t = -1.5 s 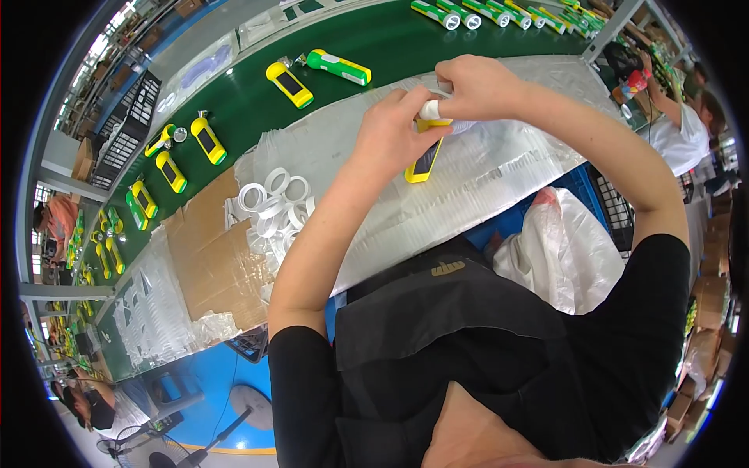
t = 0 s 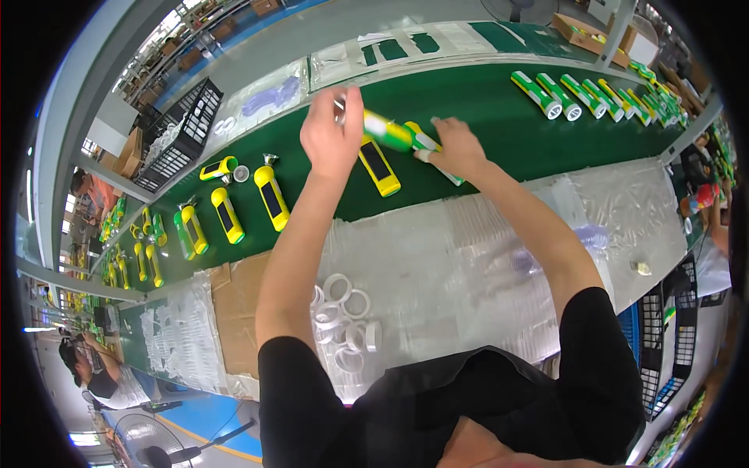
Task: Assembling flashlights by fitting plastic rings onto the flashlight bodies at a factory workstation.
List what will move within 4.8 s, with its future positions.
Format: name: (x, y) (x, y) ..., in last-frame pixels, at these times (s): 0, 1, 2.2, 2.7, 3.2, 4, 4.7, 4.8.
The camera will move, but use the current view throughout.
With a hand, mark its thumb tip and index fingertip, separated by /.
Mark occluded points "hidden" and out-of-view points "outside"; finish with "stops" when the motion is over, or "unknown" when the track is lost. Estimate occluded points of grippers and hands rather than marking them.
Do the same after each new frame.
yellow and green flashlight: (380, 129) (464, 109) stops
yellow and green flashlight: (431, 150) (488, 302) (537, 356) (491, 378) (451, 386) (452, 320) (455, 332) (457, 332)
white plastic ring: hidden hidden hidden hidden hidden (442, 286) (451, 285) (465, 286)
left hand: (368, 95)/(359, 97) (474, 261)/(475, 243) (512, 267)/(513, 235) (474, 347)/(490, 319) (440, 349)/(457, 329) (442, 310)/(434, 286) (451, 322)/(460, 292) (458, 320)/(469, 292)
right hand: (424, 150)/(439, 128) (471, 305)/(483, 254) (555, 310)/(530, 291) (486, 351)/(468, 320) (441, 347)/(426, 320) (439, 297)/(433, 260) (457, 305)/(462, 262) (476, 299)/(482, 265)

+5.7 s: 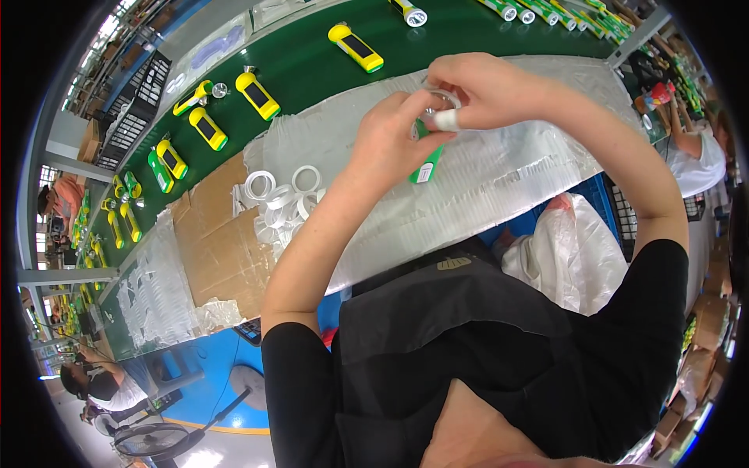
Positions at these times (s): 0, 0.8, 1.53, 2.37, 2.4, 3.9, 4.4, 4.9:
yellow and green flashlight: (427, 158) (425, 160) (421, 124) (464, 13) stops
yellow and green flashlight: (356, 47) (356, 47) (356, 47) (360, 51) (358, 51) (481, 207) (442, 213) (377, 223)
white plastic ring: (440, 108) (438, 103) (445, 98) (478, 29) (474, 27) (477, 17) stops
left hand: (449, 135)/(441, 107) (452, 137)/(443, 106) (436, 159)/(413, 83) (384, 53)/(373, 55) (384, 55)/(373, 56) (446, 139)/(436, 105) (412, 187)/(425, 152) (351, 186)/(358, 158)
right hand: (436, 129)/(446, 98) (432, 118)/(458, 88) (447, 112)/(436, 81) (474, 22)/(485, 14) (468, 20)/(479, 11) (495, 156)/(466, 147) (428, 179)/(408, 162) (360, 178)/(347, 172)

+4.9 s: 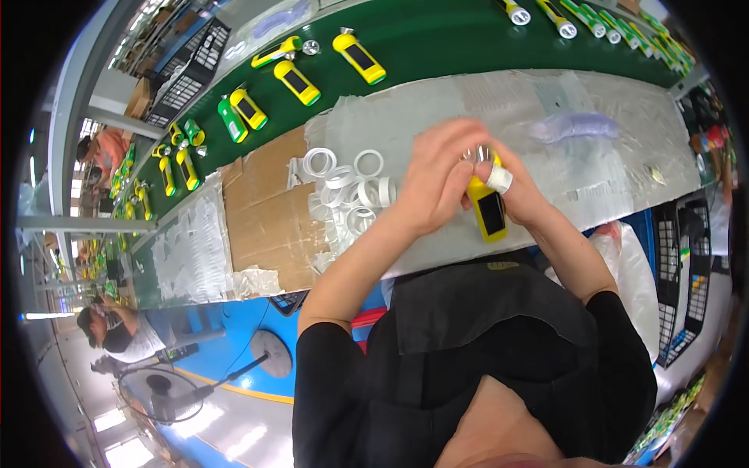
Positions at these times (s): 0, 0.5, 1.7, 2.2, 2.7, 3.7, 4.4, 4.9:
yellow and green flashlight: (488, 201) (487, 145) (504, 160) (497, 162) (488, 171) (475, 168) (453, 65) (473, 8)
white plastic ring: (369, 163) (389, 132) (522, 117) (522, 123) (517, 118) (498, 118) (498, 41) (496, 20)
left hand: (463, 162)/(473, 138) (399, 148)/(388, 125) (516, 150)/(511, 115) (524, 153)/(519, 124) (511, 145)/(509, 116) (501, 147)/(500, 111) (458, 105)/(440, 69) (394, 66)/(385, 59)
right hand: (475, 156)/(456, 149) (475, 121)/(468, 98) (545, 132)/(516, 108) (538, 133)/(529, 113) (508, 135)/(520, 100) (501, 121)/(513, 99) (473, 55)/(465, 49) (494, 21)/(504, 16)

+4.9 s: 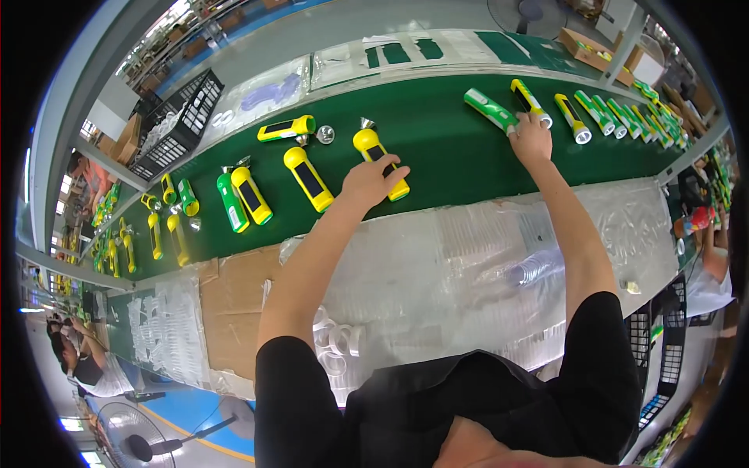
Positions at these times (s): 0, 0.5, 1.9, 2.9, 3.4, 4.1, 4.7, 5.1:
yellow and green flashlight: (491, 111) (513, 124) stops
yellow and green flashlight: (380, 161) (476, 307) (497, 386) (430, 337) (431, 340) (444, 371) (441, 369) (442, 364)
white plastic ring: (514, 129) (537, 141) stops
white plastic ring: hidden hidden (296, 333) (301, 284) (363, 305) (435, 331) (461, 329) (470, 326)
left hand: (406, 173)/(396, 161) (455, 283)/(461, 260) (475, 332)/(495, 305) (299, 297)/(298, 260) (375, 304)/(363, 270) (438, 336)/(441, 308) (466, 329)/(465, 304) (467, 323)/(471, 302)
right hand: (507, 122)/(517, 116) (477, 251)/(456, 247) (501, 339)/(481, 311) (444, 287)/(430, 251) (426, 300)/(423, 262) (455, 319)/(452, 256) (494, 311)/(475, 289) (490, 307)/(486, 282)

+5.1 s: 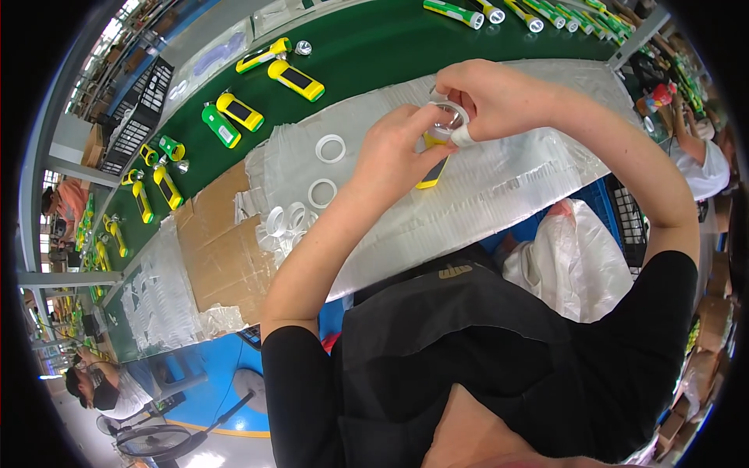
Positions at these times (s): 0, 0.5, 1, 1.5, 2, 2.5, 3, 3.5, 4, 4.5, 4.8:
yellow and green flashlight: (434, 161) (431, 162) (427, 159) (431, 100) (425, 20) (434, 13) stops
yellow and green flashlight: (296, 80) (296, 80) (296, 80) (296, 80) (298, 82) (404, 148) (422, 235) (478, 210) (475, 205) (400, 233) (373, 231)
white plastic ring: (448, 119) (445, 114) (438, 110) (455, 84) (453, 52) (450, 23) stops
left hand: (450, 149)/(446, 122) (452, 141)/(444, 115) (442, 142)/(436, 112) (432, 130)/(421, 96) (326, 82)/(318, 79) (394, 150)/(391, 128) (406, 174)/(416, 156) (458, 141)/(444, 98) (440, 153)/(441, 119) (385, 200)/(401, 169) (368, 193)/(386, 160)
right hand: (465, 126)/(454, 104) (448, 126)/(445, 96) (440, 120)/(439, 96) (439, 84)/(431, 74) (431, 35)/(440, 22) (397, 114)/(390, 122) (404, 205)/(392, 190) (481, 163)/(461, 145) (475, 158)/(447, 147) (389, 193)/(373, 178) (373, 187)/(359, 172)

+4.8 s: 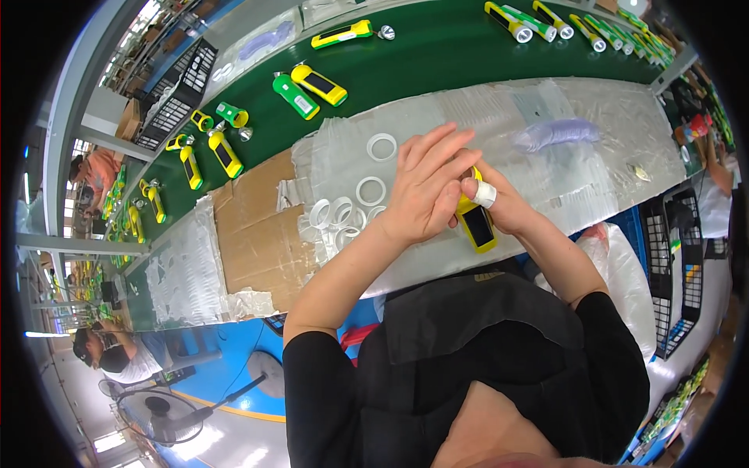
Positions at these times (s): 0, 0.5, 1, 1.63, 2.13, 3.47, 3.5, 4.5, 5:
yellow and green flashlight: (475, 218) (468, 193) (460, 162) (456, 169) (449, 175) (463, 181) (463, 182) (446, 186) (436, 191)
white plastic ring: (382, 146) (382, 146) (380, 144) (477, 98) (478, 97) (452, 135) (456, 132) (475, 128) (468, 129)
left hand: (455, 183)/(474, 153) (442, 163)/(463, 132) (392, 156)/(386, 123) (488, 120)/(501, 92) (488, 120)/(505, 97) (455, 173)/(459, 139) (458, 174)/(464, 139) (478, 161)/(471, 131) (476, 158)/(469, 126)
right hand: (460, 177)/(440, 162) (451, 161)/(431, 140) (448, 146)/(430, 123) (428, 180)/(421, 150) (418, 188)/(414, 154) (463, 163)/(458, 112) (468, 160)/(463, 112) (478, 143)/(497, 117) (460, 141)/(480, 105)

